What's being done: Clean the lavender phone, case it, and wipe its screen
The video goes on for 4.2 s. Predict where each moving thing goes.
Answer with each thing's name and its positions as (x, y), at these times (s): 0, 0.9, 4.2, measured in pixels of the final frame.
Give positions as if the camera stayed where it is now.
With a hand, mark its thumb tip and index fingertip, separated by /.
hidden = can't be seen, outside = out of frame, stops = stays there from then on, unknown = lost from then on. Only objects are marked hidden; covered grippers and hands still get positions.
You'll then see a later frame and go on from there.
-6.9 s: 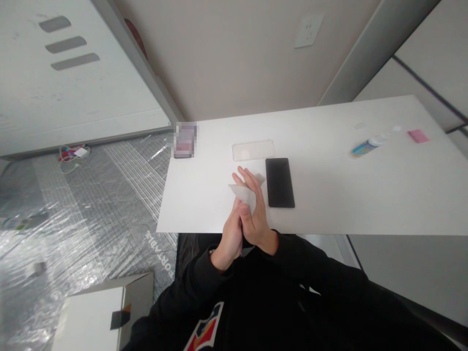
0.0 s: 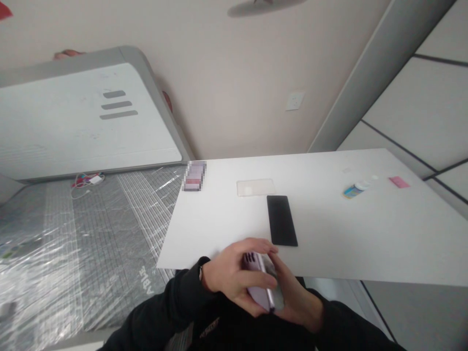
lavender phone: (259, 280) (250, 245) hidden
grey cleaning cloth: hidden (256, 248) (238, 233)
left hand: (270, 309)/(281, 292) (243, 237)/(241, 214) (231, 242)/(248, 223)

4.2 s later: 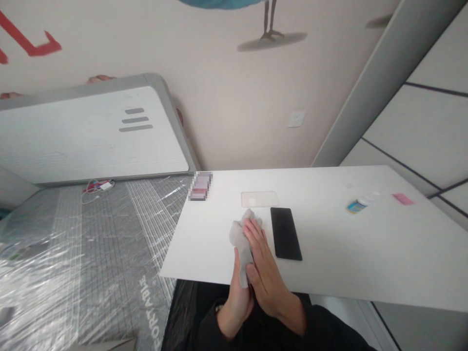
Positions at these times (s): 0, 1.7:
left hand: (236, 251)/(253, 233) (234, 229)/(258, 222)
right hand: (248, 264)/(247, 228) (243, 273)/(249, 237)

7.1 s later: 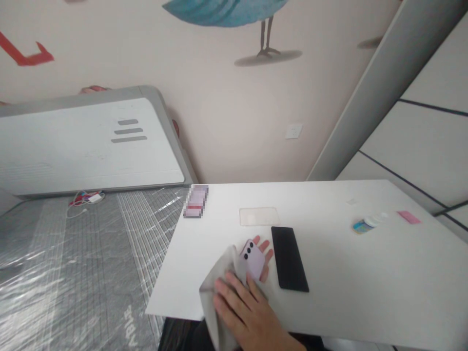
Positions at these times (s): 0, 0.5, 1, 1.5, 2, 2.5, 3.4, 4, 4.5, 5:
lavender phone: hidden (244, 254) (223, 267) (221, 269) (207, 256) (240, 242) (263, 239) (256, 233) (253, 235) (246, 233)
grey cleaning cloth: (221, 289) (223, 277) (313, 259) (338, 235) stops
clear phone case: (259, 216) (259, 216) (259, 216) (259, 216) (243, 215) (259, 243) (269, 237) (257, 230) (255, 232) (249, 235)
right hand: (227, 333)/(221, 273) (230, 306)/(224, 258) (307, 263)/(303, 260) (288, 233)/(285, 221) (254, 226)/(244, 207) (267, 224)/(251, 201) (270, 216)/(257, 205) (270, 210)/(260, 216) (265, 212)/(255, 213) (258, 218)/(256, 212)

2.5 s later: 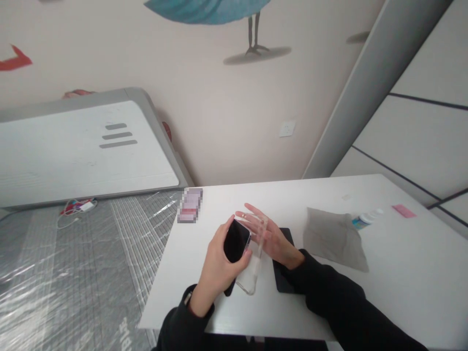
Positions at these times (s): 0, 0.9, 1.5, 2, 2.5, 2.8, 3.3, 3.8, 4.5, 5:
lavender phone: (234, 250) (260, 244) (251, 238) (248, 240) (243, 239) (242, 249) (241, 250) (230, 270) (230, 266) (242, 250)
grey cleaning cloth: (334, 238) (334, 238) (334, 238) (334, 238) (334, 238) (334, 238) (326, 232) (234, 244) (233, 243) (240, 244)
clear phone case: (252, 253) (263, 244) (251, 237) (248, 239) (244, 241) hidden hidden hidden hidden hidden
right hand: (261, 229)/(246, 206) (265, 220)/(252, 209) (264, 214)/(255, 220) (260, 216)/(250, 217) (254, 221)/(252, 216) (250, 229)/(249, 222) (320, 231)/(319, 230) (234, 274)/(229, 252) (249, 253)/(243, 243) (235, 227)/(235, 219)

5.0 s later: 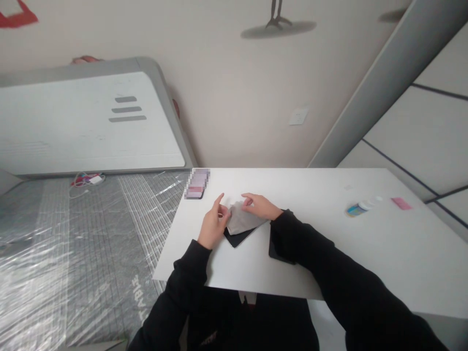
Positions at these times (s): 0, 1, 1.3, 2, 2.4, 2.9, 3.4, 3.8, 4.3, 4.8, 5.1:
lavender phone: (237, 236) (237, 236) (237, 236) (237, 236) (237, 236) (237, 236) (237, 236) (253, 214) stops
grey cleaning cloth: (244, 218) (239, 246) (236, 244) (241, 264) (240, 261) (240, 264) (244, 229) (248, 226) (242, 234) (256, 219) (239, 235)
left hand: (229, 212)/(224, 195) (241, 278)/(247, 275) (235, 273)/(238, 273) (222, 280)/(221, 283) (218, 260)/(215, 248) (223, 266)/(231, 262) (236, 219)/(238, 205) (250, 257)/(254, 220) (243, 271)/(250, 228) (258, 253)/(264, 216) (238, 278)/(246, 232)
right hand: (239, 205)/(239, 198) (268, 253)/(253, 251) (265, 264)/(256, 262) (265, 266)/(267, 266) (255, 243)/(251, 236) (247, 256)/(245, 255) (263, 216)/(256, 211) (261, 221)/(246, 202) (261, 224)/(245, 199) unknown

